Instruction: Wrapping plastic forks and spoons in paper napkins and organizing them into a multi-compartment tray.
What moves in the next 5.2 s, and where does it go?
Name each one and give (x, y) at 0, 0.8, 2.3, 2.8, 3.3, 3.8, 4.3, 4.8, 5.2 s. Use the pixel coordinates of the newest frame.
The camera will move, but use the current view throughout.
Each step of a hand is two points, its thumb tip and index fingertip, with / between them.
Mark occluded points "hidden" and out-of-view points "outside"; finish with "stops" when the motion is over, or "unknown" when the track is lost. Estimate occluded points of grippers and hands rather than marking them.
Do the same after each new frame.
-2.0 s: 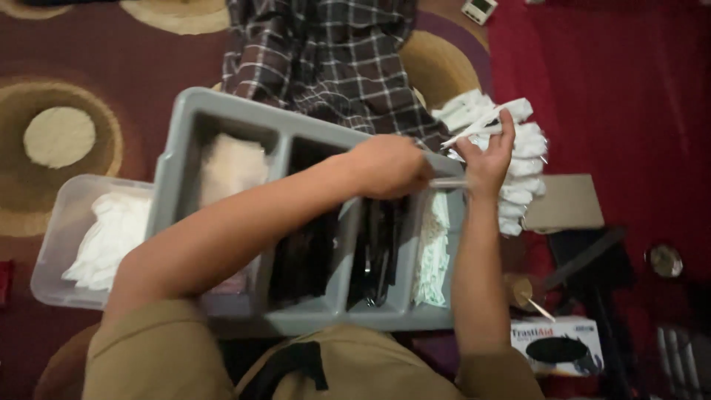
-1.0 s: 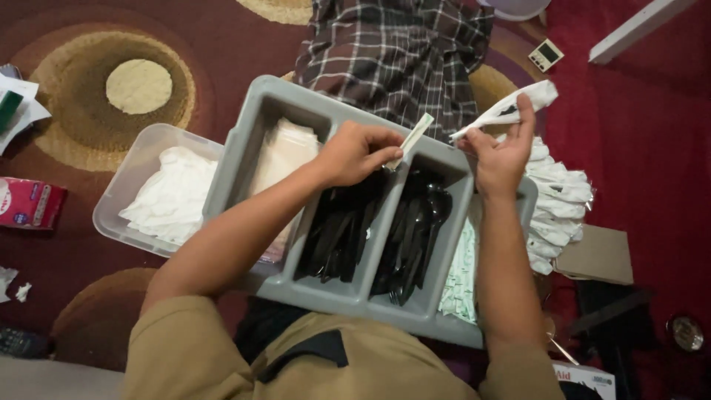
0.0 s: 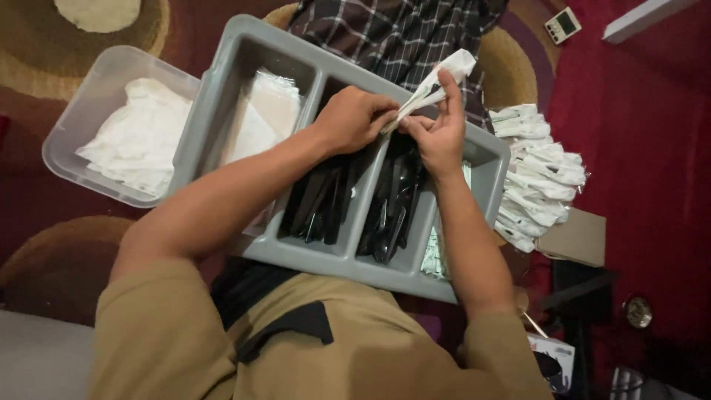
napkin-wrapped black cutlery: (435, 86) (438, 83) (452, 92) (448, 91) (447, 93) (442, 92) (441, 97) (442, 95) (449, 117)
paper-wrapped toothpick: (404, 110) hidden (430, 114) (427, 114) (429, 115) (423, 119) (417, 122) (418, 119) (418, 147)
clear plastic sleeve: hidden hidden hidden hidden hidden hidden (263, 158) (270, 142) (361, 165)
left hand: (393, 115)/(404, 112) (405, 124)/(400, 117) (346, 149)/(344, 140) (347, 155)/(340, 137) (333, 94)/(326, 97) (279, 75)/(281, 74) (259, 99)/(257, 105) (318, 93)/(324, 91) (382, 113)/(386, 98)
right hand: (403, 118)/(442, 73) (412, 113)/(444, 77) (429, 110)/(462, 77) (427, 110)/(459, 78) (430, 110)/(460, 78) (424, 112)/(460, 81) (422, 116)/(451, 79) (422, 117)/(452, 79) (421, 142)/(464, 96)

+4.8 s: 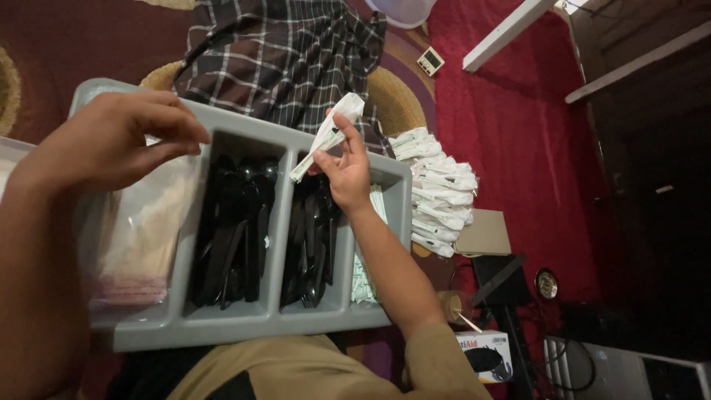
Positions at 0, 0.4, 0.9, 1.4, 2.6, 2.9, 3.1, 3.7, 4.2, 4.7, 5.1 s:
napkin-wrapped black cutlery: (330, 132) (336, 151) (315, 173) (365, 143) (378, 137) (379, 137) (376, 138) (379, 136) (353, 138) (282, 200) (282, 200)
paper-wrapped toothpick: (313, 157) (315, 183) (297, 205) (335, 168) (348, 161) (349, 161) (347, 162) (350, 159) (331, 166) (292, 232) (287, 232)
clear plastic sleeve: (150, 206) (260, 211) (283, 224) (309, 215) (316, 216) (317, 217) (315, 217) (308, 218) (248, 97) (212, 92) (228, 94)
left hand: (197, 148)/(205, 145) (270, 158)/(271, 143) (296, 179)/(298, 171) (314, 200)/(315, 177) (304, 219)/(308, 207) (306, 228)/(311, 222) (305, 235)/(313, 227) (303, 236)/(305, 227) (268, 143)/(259, 135) (235, 110)/(219, 109) (247, 131)/(238, 115)
right hand: (316, 154)/(336, 117) (316, 178)/(345, 131) (300, 203)/(323, 156) (344, 164)/(384, 127) (360, 154)/(401, 122) (361, 154)/(402, 122) (359, 155)/(401, 123) (362, 150)/(403, 121) (338, 159)/(367, 123) (289, 228)/(277, 194) (284, 229)/(272, 194)

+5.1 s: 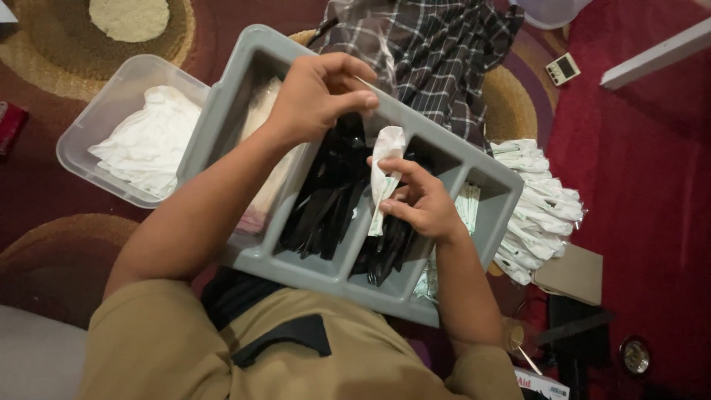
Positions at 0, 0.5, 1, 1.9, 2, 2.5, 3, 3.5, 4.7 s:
napkin-wrapped black cutlery: (386, 174) (384, 170) (390, 158) (391, 158) (390, 157) (392, 149) (392, 149) (395, 145) (389, 108)
paper-wrapped toothpick: (382, 207) (379, 205) (388, 195) (384, 194) (384, 193) (390, 180) (388, 183) (389, 179) (395, 143)
clear plastic sleeve: (372, 61) (373, 89) (367, 91) (379, 104) (379, 103) (376, 105) (379, 98) (386, 93) (370, 80)
left hand: (378, 101)/(373, 83) (381, 124)/(385, 107) (374, 121)/(382, 99) (378, 144)/(392, 116) (377, 146)/(392, 119) (375, 151)/(392, 129) (394, 162)/(393, 140) (399, 159)/(394, 141) (402, 124)/(386, 95)
right hand: (380, 203)/(378, 167) (380, 201)/(379, 167) (390, 193)/(411, 153) (389, 190)/(416, 130) (389, 189)/(416, 131) (395, 182)/(422, 133) (393, 177)/(418, 136) (393, 174)/(419, 133) (397, 167)/(412, 144)

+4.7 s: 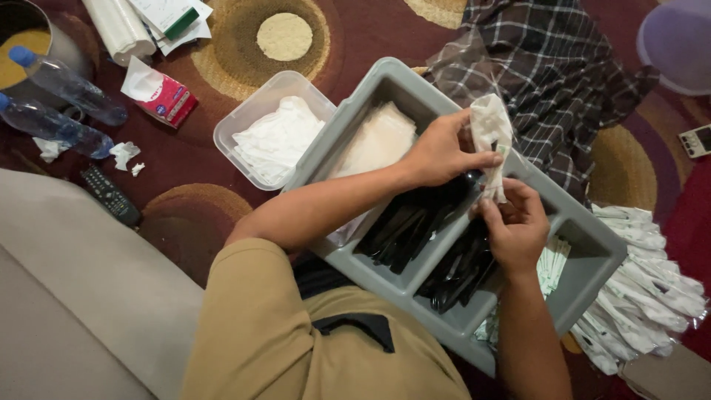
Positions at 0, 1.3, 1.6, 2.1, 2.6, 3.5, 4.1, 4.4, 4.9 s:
napkin-wrapped black cutlery: (491, 144) (495, 143) (494, 141) (485, 140) (480, 130) (497, 160) (506, 202) (513, 197) (530, 189)
paper-wrapped toothpick: (490, 178) hidden hidden hidden hidden (481, 193) (488, 209) (490, 203) (499, 195)
clear plastic sleeve: (480, 117) (492, 130) (492, 131) (484, 135) (480, 130) (491, 174) (491, 210) (501, 203) (519, 194)
left hand: (503, 160)/(492, 132) (506, 179)/(493, 170) (510, 179)/(490, 168) (500, 165)/(485, 163) (507, 160)/(489, 159) (488, 212)/(475, 203) (470, 227)/(467, 217) (468, 215)/(473, 211) (475, 209)/(479, 201)
right hand: (485, 202)/(506, 183) (499, 195)/(513, 187) (498, 195)/(522, 187) (491, 197)/(518, 182) (500, 192)/(499, 194) (548, 202)/(550, 182) (526, 196)/(545, 175) (539, 192)/(563, 176) (555, 191)/(579, 175)

